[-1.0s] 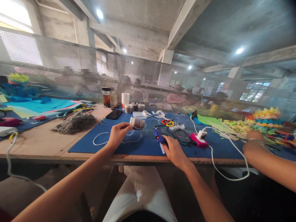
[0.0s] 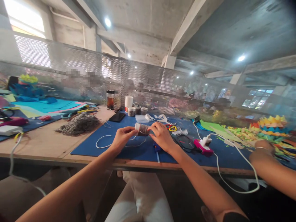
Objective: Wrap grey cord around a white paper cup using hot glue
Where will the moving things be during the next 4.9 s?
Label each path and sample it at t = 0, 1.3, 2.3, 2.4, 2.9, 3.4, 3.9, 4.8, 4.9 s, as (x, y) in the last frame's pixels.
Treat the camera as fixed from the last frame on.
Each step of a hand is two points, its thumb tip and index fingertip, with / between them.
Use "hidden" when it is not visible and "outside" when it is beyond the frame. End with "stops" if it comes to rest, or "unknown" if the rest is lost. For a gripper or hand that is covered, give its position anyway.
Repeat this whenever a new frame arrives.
right hand: (152, 134)/(148, 130) (148, 121)/(148, 123) (147, 124)/(147, 125) (147, 124)/(147, 125) (147, 125)/(147, 126) (146, 126)/(147, 127) (146, 129)/(147, 126) (149, 137)/(149, 131) (148, 136)/(148, 132)

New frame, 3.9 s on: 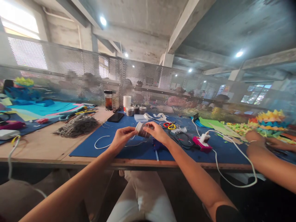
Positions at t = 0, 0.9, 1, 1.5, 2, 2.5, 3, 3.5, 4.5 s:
cord-wrapped white paper cup: (142, 130) (141, 132) (141, 132) (141, 131) (139, 131) (141, 135) (139, 134) stops
blue hot glue gun: (157, 144) (157, 144) (157, 144) (158, 143) (157, 144) (163, 135) (151, 140) stops
left hand: (138, 132)/(139, 131) (137, 134)/(137, 134) (137, 135)/(137, 134) (136, 134)/(136, 133) (133, 135)/(133, 133) (135, 138)/(135, 137) stops
right hand: (145, 128)/(145, 125) (148, 136)/(148, 130) (146, 135)/(146, 131) (158, 143)/(155, 138) (164, 147)/(160, 142) (160, 141)/(158, 140) (149, 147)/(149, 143) (148, 148)/(149, 146) (148, 148)/(150, 147)

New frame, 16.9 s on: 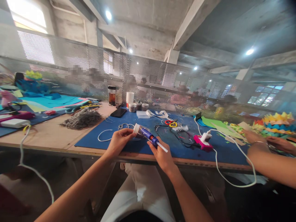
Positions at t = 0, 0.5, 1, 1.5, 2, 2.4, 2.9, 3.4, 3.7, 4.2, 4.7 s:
cord-wrapped white paper cup: (141, 130) (140, 130) (140, 130) (139, 130) (137, 127) (137, 127) (134, 126) (137, 128) stops
blue hot glue gun: (151, 137) (150, 138) (150, 139) (161, 132) (156, 130) (155, 131) hidden hidden hidden hidden hidden
left hand: (137, 134)/(136, 133) (136, 134)/(136, 132) (136, 134)/(136, 132) (135, 132)/(135, 131) (131, 131)/(131, 128) (131, 131)/(132, 129) (132, 130)/(132, 129) stops
right hand: (150, 143)/(152, 143) (150, 144)/(151, 144) (149, 144)/(151, 145) (157, 138)/(156, 137) (160, 135)/(158, 129) (156, 131)/(153, 127) (138, 132)/(138, 130) (138, 123)/(138, 123) stops

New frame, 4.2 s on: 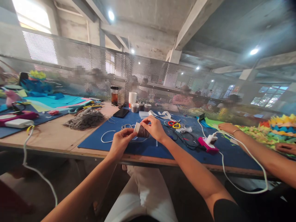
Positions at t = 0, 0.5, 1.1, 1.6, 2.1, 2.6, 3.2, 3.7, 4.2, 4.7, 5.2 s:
cord-wrapped white paper cup: (141, 130) (141, 131) (142, 132) (141, 133) (142, 129) (144, 124) (143, 117) (143, 120) stops
blue hot glue gun: hidden hidden hidden hidden hidden hidden (159, 134) (165, 120) (154, 120) (151, 125) (152, 125)
length of light grey cord: (138, 141) (138, 141) (138, 141) (138, 142) (138, 141) (136, 136) stops
left hand: (138, 133)/(137, 132) (137, 133)/(137, 132) (138, 134)/(138, 133) (138, 134)/(138, 134) (137, 132)/(137, 130) (138, 124)/(139, 124) (140, 119)/(139, 118) (141, 122)/(140, 122) stops
right hand: (142, 123)/(142, 123) (142, 123)/(142, 124) (142, 124)/(143, 125) (142, 125)/(143, 126) (144, 129)/(144, 123) (154, 127)/(154, 119) (164, 138)/(163, 133) (164, 124)/(164, 122) (153, 125)/(154, 122) (149, 128)/(150, 125) (149, 128)/(150, 125)

